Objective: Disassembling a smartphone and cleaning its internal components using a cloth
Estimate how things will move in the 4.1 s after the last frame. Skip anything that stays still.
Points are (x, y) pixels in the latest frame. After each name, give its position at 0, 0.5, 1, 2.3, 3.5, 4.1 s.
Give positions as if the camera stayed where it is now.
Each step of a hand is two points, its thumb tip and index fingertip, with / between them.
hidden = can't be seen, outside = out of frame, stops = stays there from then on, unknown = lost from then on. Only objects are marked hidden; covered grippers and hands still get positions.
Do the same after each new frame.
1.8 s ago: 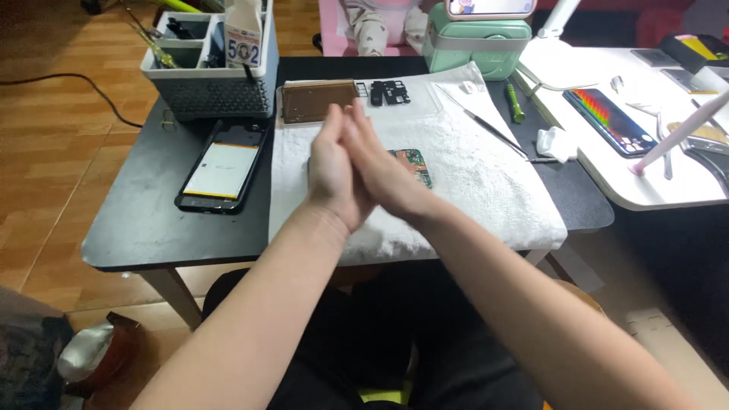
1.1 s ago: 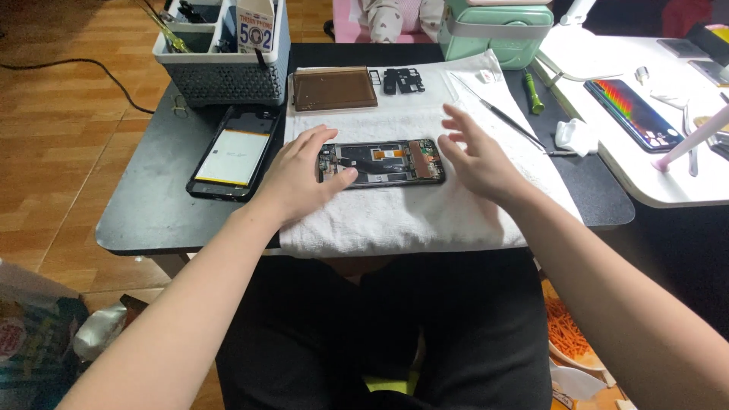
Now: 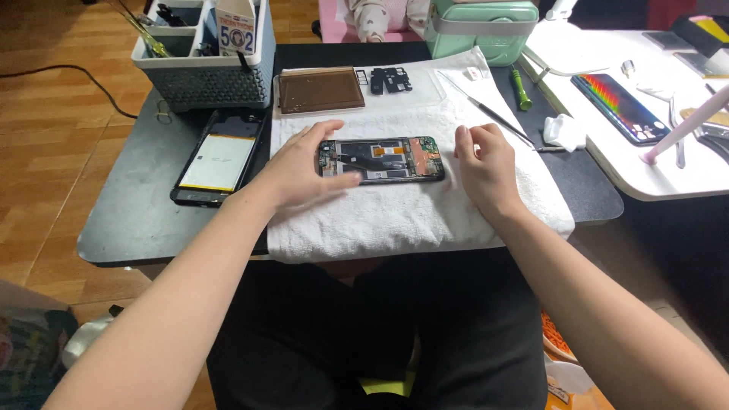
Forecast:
left hand: (365, 184)/(343, 127) (380, 144)/(378, 146) (379, 144)/(375, 152) (268, 169)/(254, 180) (79, 163)/(143, 134) (194, 88)/(267, 74)
right hand: (464, 125)/(455, 149) (453, 153)/(443, 145) (453, 154)/(443, 147) (369, 141)/(381, 149) (198, 155)/(204, 203) (195, 177)/(153, 117)

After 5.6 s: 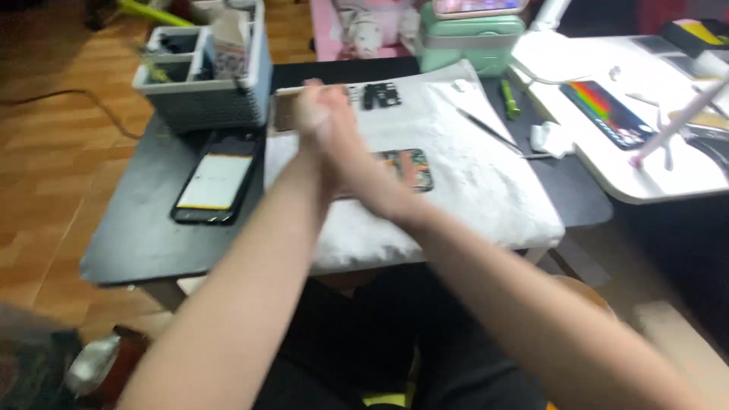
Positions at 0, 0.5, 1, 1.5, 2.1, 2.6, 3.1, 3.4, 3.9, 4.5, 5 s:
opened smartphone chassis: (382, 172) (382, 172) (366, 178) (374, 167) stops
left hand: (313, 96)/(362, 99) (330, 200)/(321, 139) (332, 216)/(317, 138) (341, 198)/(331, 126) (398, 164)/(385, 136) (407, 159)/(383, 142) (385, 157)/(364, 142) (383, 153)/(364, 141) (381, 154)/(365, 135) (395, 152)/(384, 143) (393, 147)/(383, 136)
right hand: (308, 88)/(304, 106) (425, 188)/(426, 117) (421, 200)/(406, 133) (428, 191)/(415, 124) (407, 147)/(399, 125) (410, 161)/(396, 128) (386, 155)/(391, 132) (382, 120)/(385, 101) (388, 102)/(383, 91) (382, 111)/(372, 100) (432, 142)/(422, 120)

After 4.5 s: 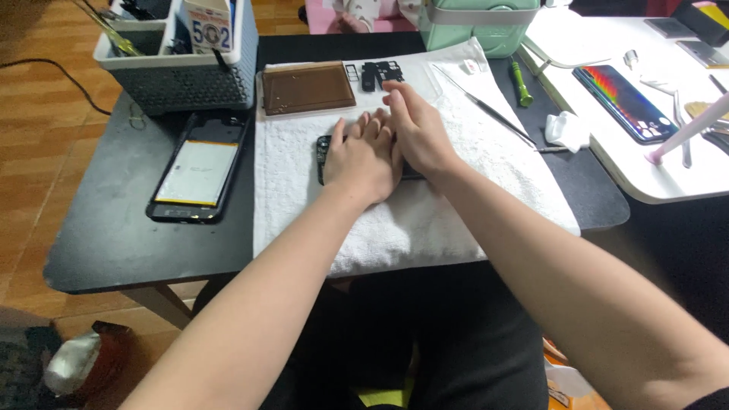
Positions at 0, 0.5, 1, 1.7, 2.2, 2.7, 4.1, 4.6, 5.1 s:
left hand: (406, 141)/(392, 129) (403, 135)/(391, 122) (408, 140)/(392, 123) (379, 136)/(389, 128) (405, 155)/(415, 149) (407, 146)/(419, 154) (326, 153)/(330, 150) (330, 154)/(334, 152) (337, 150)/(338, 155)
right hand: (393, 93)/(381, 80) (447, 130)/(435, 105) (450, 125)/(434, 102) (440, 125)/(432, 97) (435, 125)/(438, 105) stops

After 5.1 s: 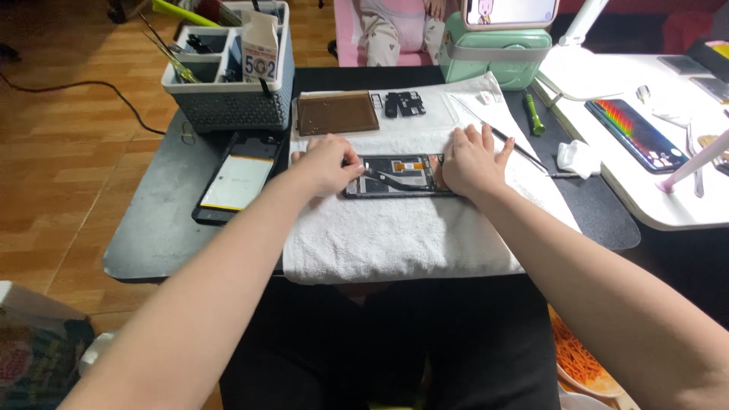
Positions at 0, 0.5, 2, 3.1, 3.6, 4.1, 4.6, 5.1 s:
black flex ribbon cable: (394, 182) (398, 183) (414, 123) stops
left hand: (361, 167)/(362, 172) (370, 165)/(368, 174) (393, 87)/(382, 96) (423, 85)/(409, 111) (425, 90)/(407, 105) (394, 147)/(402, 146) (393, 182)/(376, 148) (426, 193)/(402, 141)
right hand: (451, 144)/(455, 130) (461, 140)/(456, 128) (460, 145)/(460, 131) (427, 165)/(428, 158) (426, 166)/(428, 159) (421, 164)/(426, 162) (432, 137)/(423, 135) (451, 182)/(452, 159)

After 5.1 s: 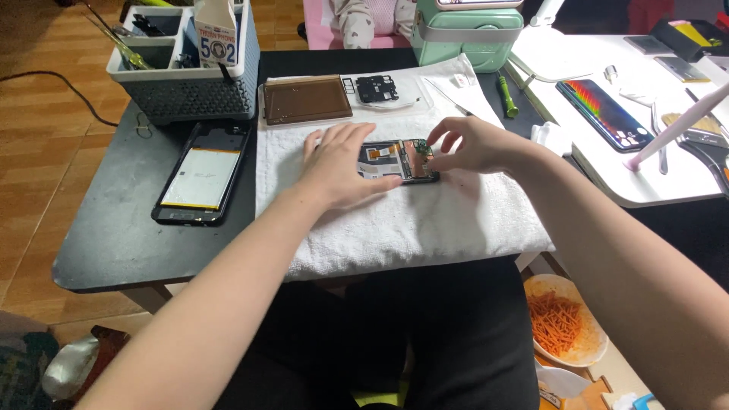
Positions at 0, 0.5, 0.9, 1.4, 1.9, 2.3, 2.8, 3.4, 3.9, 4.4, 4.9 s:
small camera module: hidden hidden hidden (416, 144) (428, 98) (425, 103) stops
small camera module with copper connector: hidden hidden hidden hidden hidden hidden hidden hidden hidden (420, 156) (437, 87)
left hand: (403, 181)/(376, 127) (409, 181)/(387, 137) stops
right hand: (428, 168)/(429, 144) (424, 153)/(418, 138) (415, 147)/(413, 139) (415, 145)/(415, 142) (431, 98)/(433, 91) (428, 105)/(431, 97) (437, 120)/(434, 121) (422, 160)/(420, 152) (422, 159)/(420, 157) (425, 157)/(421, 157) (434, 86)/(439, 89)

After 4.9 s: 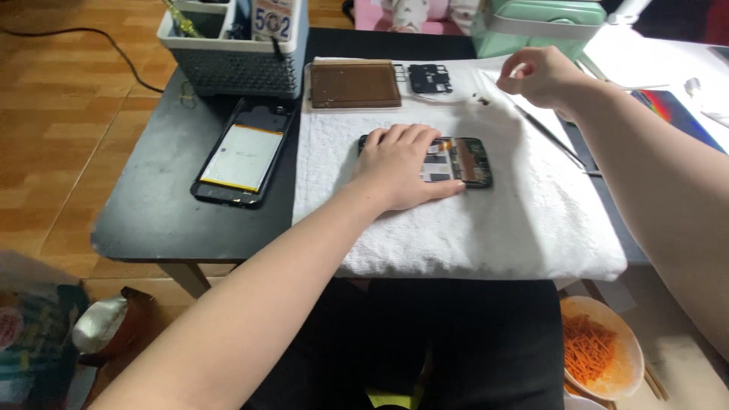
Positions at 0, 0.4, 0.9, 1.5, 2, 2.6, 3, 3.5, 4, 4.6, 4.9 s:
motherboard with copper shielding: (472, 162) (472, 162) (472, 162) (474, 161) (473, 161) (490, 143) (529, 162) (525, 172) hidden hidden hidden
small camera module with copper connector: (501, 82) (483, 92) stops
left hand: (465, 185)/(438, 133) (464, 182)/(439, 130) (461, 183)/(437, 135) (463, 183)/(440, 134) (462, 184)/(440, 136) (467, 184)/(441, 137) (468, 184)/(441, 137) (435, 110)/(424, 79) (365, 159)/(372, 146) (366, 146)/(371, 143) (374, 145)/(373, 145)
right hand: (497, 81)/(503, 85) (489, 87)/(485, 90) (468, 157)/(460, 138) (471, 189)/(479, 148) (476, 190)/(478, 148) (502, 154)/(500, 131) (534, 168)/(536, 150) (496, 167)/(496, 155) (474, 170)/(469, 167) (491, 145)/(485, 149) (484, 154)/(480, 158)

